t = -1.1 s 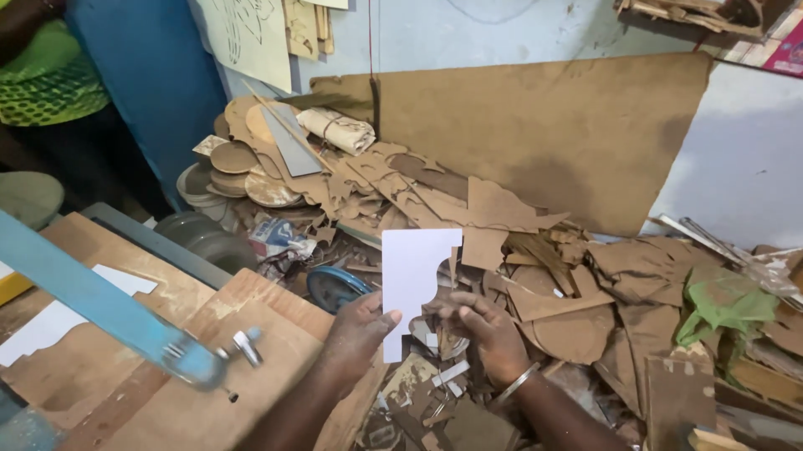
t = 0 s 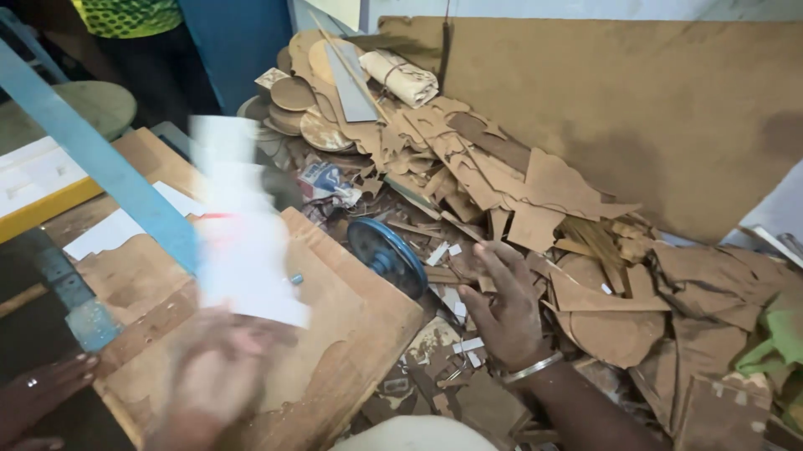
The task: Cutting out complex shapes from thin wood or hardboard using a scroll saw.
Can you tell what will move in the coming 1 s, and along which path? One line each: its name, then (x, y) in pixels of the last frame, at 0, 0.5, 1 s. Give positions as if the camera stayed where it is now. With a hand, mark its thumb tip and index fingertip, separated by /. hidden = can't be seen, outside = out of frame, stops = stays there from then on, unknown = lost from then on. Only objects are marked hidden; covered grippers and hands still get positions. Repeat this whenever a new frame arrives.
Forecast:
right hand: (463, 290)/(471, 252) (500, 347)/(500, 318) (533, 327)/(533, 304)

